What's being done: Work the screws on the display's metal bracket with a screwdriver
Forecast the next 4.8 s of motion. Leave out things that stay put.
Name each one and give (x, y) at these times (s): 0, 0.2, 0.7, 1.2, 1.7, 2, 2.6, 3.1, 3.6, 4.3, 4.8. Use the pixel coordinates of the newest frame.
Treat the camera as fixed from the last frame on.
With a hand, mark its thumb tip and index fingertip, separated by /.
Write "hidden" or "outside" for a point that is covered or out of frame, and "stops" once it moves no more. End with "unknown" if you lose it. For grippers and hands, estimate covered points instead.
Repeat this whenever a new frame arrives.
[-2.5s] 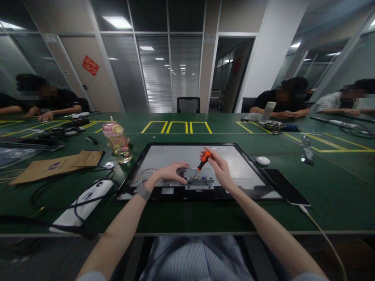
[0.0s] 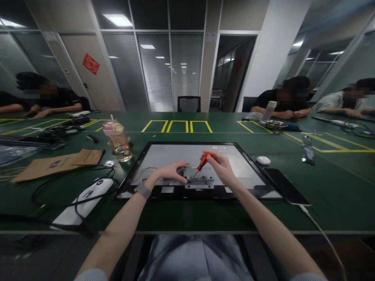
right hand: (207, 157)/(203, 152) (208, 158)/(201, 155) (201, 157)/(198, 159) (200, 153)/(195, 153) (203, 156)/(196, 150) (201, 158)/(195, 156) (205, 154)/(198, 153) (203, 155)/(197, 152) (202, 157)/(195, 152) (203, 158)/(199, 155) (201, 160)/(197, 152)

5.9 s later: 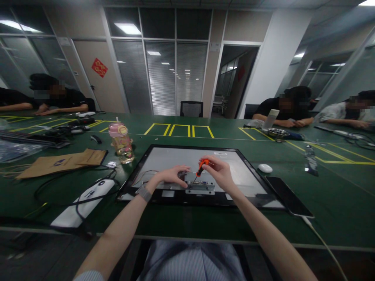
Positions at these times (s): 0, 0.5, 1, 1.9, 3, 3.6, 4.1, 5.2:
right hand: (203, 166)/(200, 160) (204, 163)/(201, 155) (209, 159)/(203, 155) (206, 164)/(199, 157) (204, 165)/(201, 162) (206, 164)/(200, 158) (205, 164)/(200, 156) (204, 167)/(199, 158)

